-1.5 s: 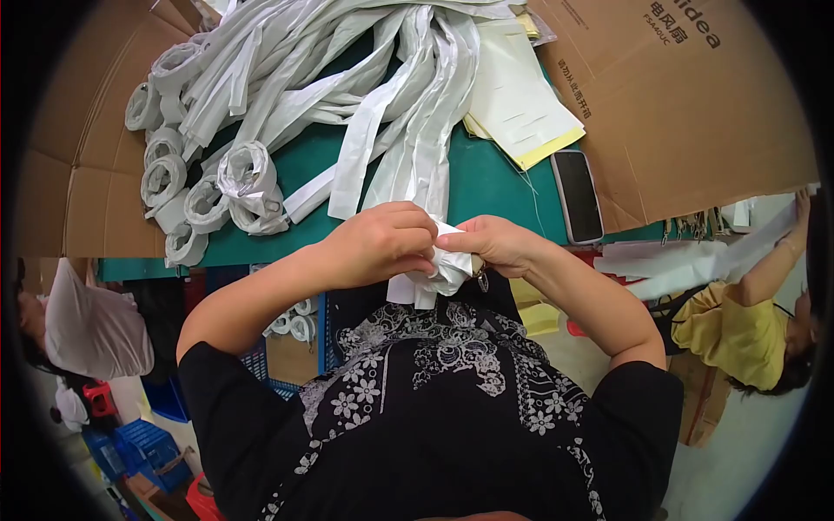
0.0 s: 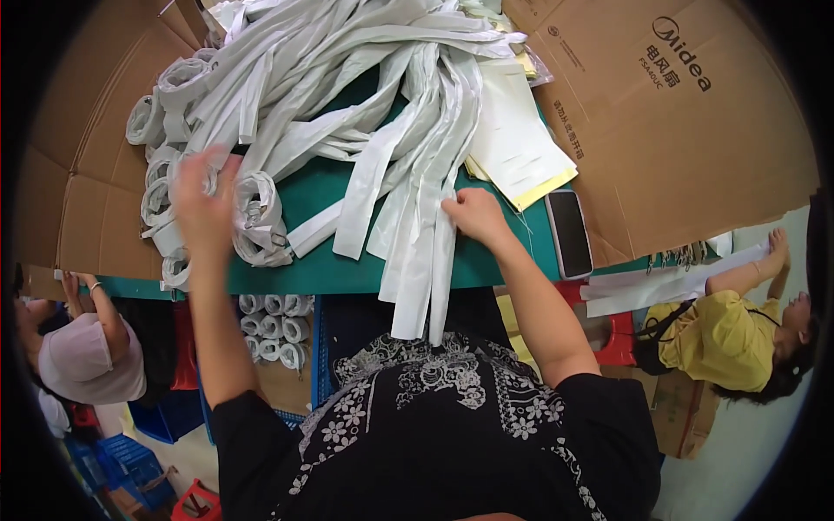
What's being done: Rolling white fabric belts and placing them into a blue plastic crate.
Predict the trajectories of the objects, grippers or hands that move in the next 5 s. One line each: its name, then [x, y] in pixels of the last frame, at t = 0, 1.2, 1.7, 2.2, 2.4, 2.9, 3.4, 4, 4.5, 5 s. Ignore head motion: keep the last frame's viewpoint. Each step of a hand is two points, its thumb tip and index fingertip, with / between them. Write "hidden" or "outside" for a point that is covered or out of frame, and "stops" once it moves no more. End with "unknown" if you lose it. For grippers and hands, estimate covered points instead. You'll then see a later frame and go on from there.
white fabric belt: [447, 208] [458, 219] [462, 218] [461, 209] [454, 218] [443, 217] [442, 222] [439, 219] [435, 206] [440, 102]
left hand: [233, 165]/[223, 150] [434, 224]/[465, 243] [458, 300]/[486, 295] [425, 356]/[430, 353] [410, 329]/[407, 323] [389, 310]/[390, 299] [395, 316]/[398, 308] [363, 334]/[349, 324] [314, 400]/[319, 391] [345, 338]/[348, 342]
right hand: [445, 201]/[457, 214] [465, 200]/[457, 200] [460, 197]/[442, 199] [462, 174]/[453, 164] [461, 175]/[450, 164] [455, 180]/[448, 170] [457, 183]/[450, 172] [459, 169]/[446, 175] [491, 123]/[477, 114] outside

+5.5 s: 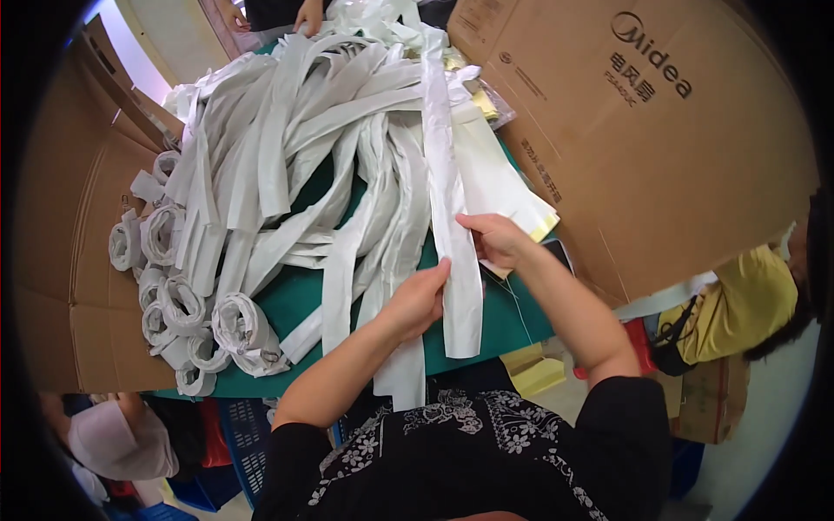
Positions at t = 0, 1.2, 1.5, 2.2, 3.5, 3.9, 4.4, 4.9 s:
white fabric belt: [448, 208] [451, 288] [475, 274] [464, 304] [447, 338] [460, 317] [487, 302] [594, 243]
left hand: [447, 270]/[465, 278] [440, 265]/[452, 282] [458, 319]/[467, 291] [467, 337]/[469, 321] [454, 317]/[460, 318] [461, 299]/[463, 290] [471, 258]/[477, 276] [536, 246]/[519, 237]
right hand: [459, 210]/[447, 230] [463, 291]/[453, 286] [474, 277]/[459, 281] [459, 291]/[441, 262] [472, 325]/[447, 306] [476, 286]/[454, 256] [493, 331]/[497, 300] [603, 269]/[596, 248]

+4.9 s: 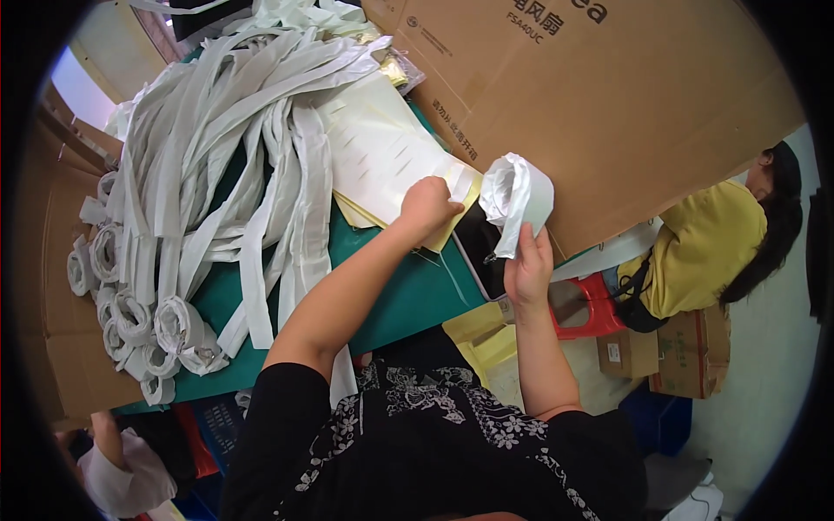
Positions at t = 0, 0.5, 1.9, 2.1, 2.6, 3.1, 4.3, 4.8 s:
white fabric belt: [516, 198] [451, 191] [351, 259] [339, 275] [309, 306] [320, 278] [370, 338] [364, 333]
white sticker strip: [453, 182] [371, 194] hidden hidden [319, 299] [341, 274] hidden hidden
left hand: [460, 209]/[442, 202] [362, 210]/[370, 208] [345, 303]/[326, 292] [348, 330]/[344, 296] [340, 338]/[332, 265] [331, 314]/[326, 299] [331, 344]/[347, 325] [337, 348]/[335, 334]
right hand: [529, 225]/[521, 203] [460, 194]/[450, 184] [357, 311]/[359, 285] [357, 330]/[350, 307] [339, 347]/[330, 321] [349, 306]/[333, 287] [360, 312]/[361, 327] [348, 310]/[350, 321]

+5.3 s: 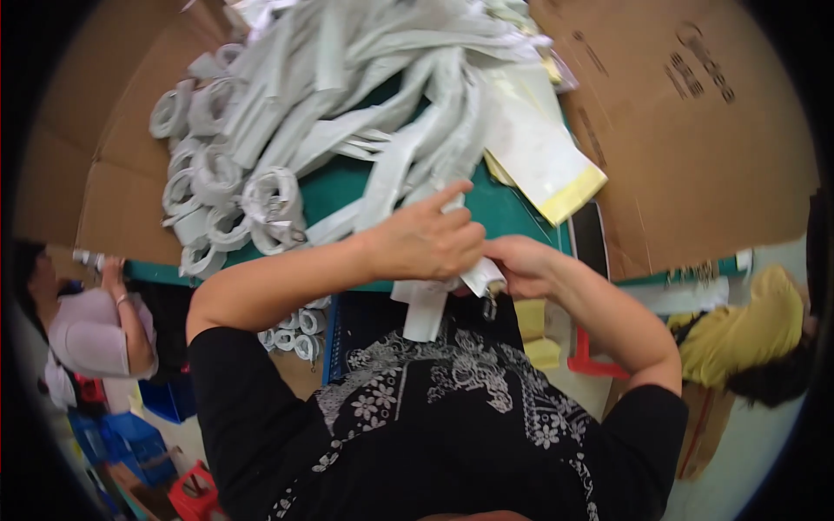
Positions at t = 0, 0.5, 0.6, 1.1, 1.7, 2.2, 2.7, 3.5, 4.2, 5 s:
white fabric belt: [476, 270] [414, 266] [404, 258] [398, 263] [203, 134] [176, 123] stops
white fabric belt: [456, 156] [456, 156] [456, 156] [456, 156] [456, 156] [455, 199] [463, 207] [447, 209] [445, 218] [442, 227]
left hand: [459, 252]/[451, 249] [404, 312]/[419, 236] [391, 293]/[395, 214] [382, 265]/[391, 218] [215, 173]/[203, 147] [361, 205]/[353, 190] [457, 230]/[458, 236] [390, 316]/[393, 307] [391, 313]/[398, 303] [384, 334]/[390, 325]
right hand: [473, 244]/[458, 258] [437, 277]/[435, 258] [418, 259]/[411, 246] [400, 226]/[398, 252] [419, 211]/[410, 197] [458, 190]/[474, 206] [458, 207]/[452, 208] [461, 163]/[454, 167] [452, 182]/[443, 182] [460, 187]/[448, 186]

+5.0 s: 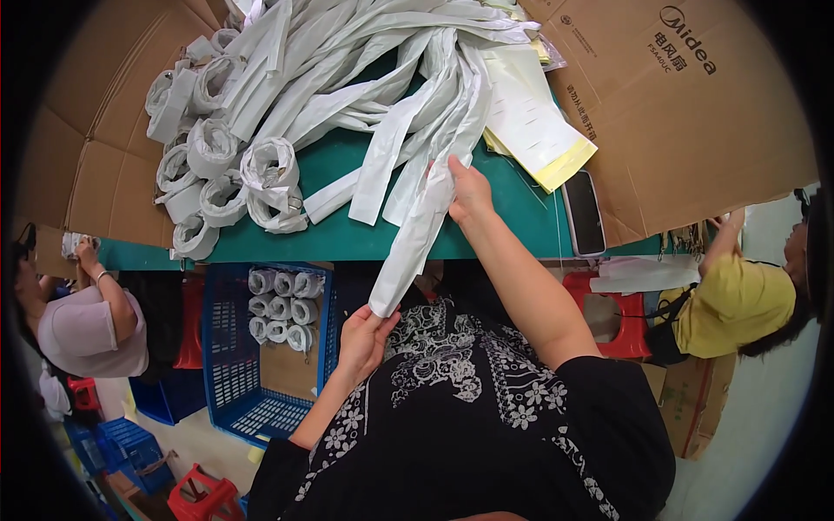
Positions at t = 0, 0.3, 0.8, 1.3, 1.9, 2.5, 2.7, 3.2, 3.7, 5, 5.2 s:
white fabric belt: [435, 195] [433, 199] [436, 180] [440, 137] [475, 96] [492, 157] [496, 168] [476, 202] [503, 199] [505, 220] [497, 223]
left hand: [381, 307]/[386, 299] [373, 328]/[380, 323] [378, 317]/[384, 308] [316, 368]/[321, 370] [457, 184]/[463, 183] [466, 229]/[489, 220] [484, 228]/[489, 226] [479, 167]/[486, 186] [476, 223]/[498, 201] [495, 265]/[503, 242] [491, 266]/[495, 243]
right hand: [451, 157]/[439, 157] [455, 156]/[440, 157] [459, 142]/[429, 147] outside [509, 23]/[529, 57] [491, 163]/[474, 164] [496, 160]/[481, 158] [496, 203]/[489, 197] [501, 200]/[486, 196] [505, 226]/[478, 194] [506, 235]/[480, 195]

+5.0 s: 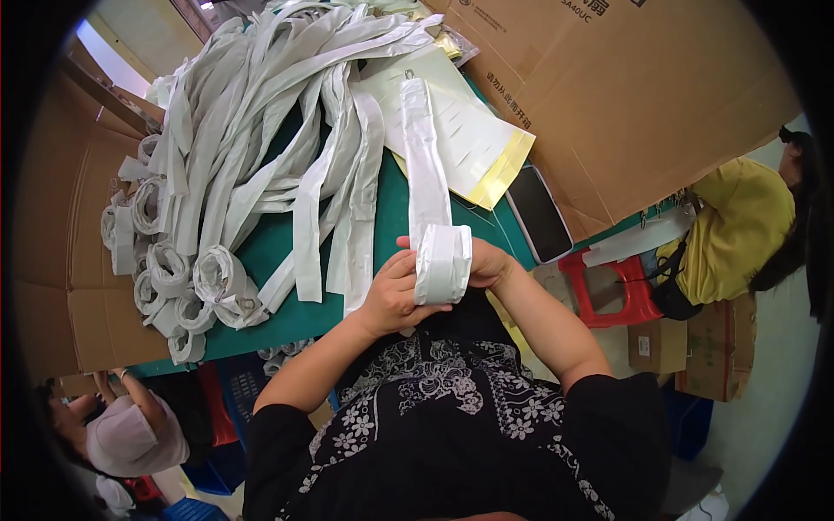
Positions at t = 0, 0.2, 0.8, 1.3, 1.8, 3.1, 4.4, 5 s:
white fabric belt: [442, 262] [436, 267] [424, 270] [441, 264] [434, 274] [524, 179] [483, 123] [418, 207]
yellow-backed sheet of white stickers: [469, 134] [469, 134] [469, 134] [469, 134] [469, 134] [469, 134] [432, 118] [421, 120]
white sticker strip: hidden hidden hidden hidden hidden hidden [311, 177] [401, 241]
left hand: [445, 308]/[445, 286] [441, 311]/[438, 288] [432, 246]/[435, 264] [434, 310]/[441, 283] [423, 309]/[434, 279] [465, 198]/[458, 194] [288, 164]/[287, 155] [419, 241]/[402, 251]
right hand: [440, 271]/[408, 242] [446, 278]/[412, 240] [434, 263]/[418, 254] [442, 242]/[415, 212] [439, 265]/[419, 218] [527, 202]/[529, 174] [489, 144]/[494, 128] [430, 251]/[431, 225]

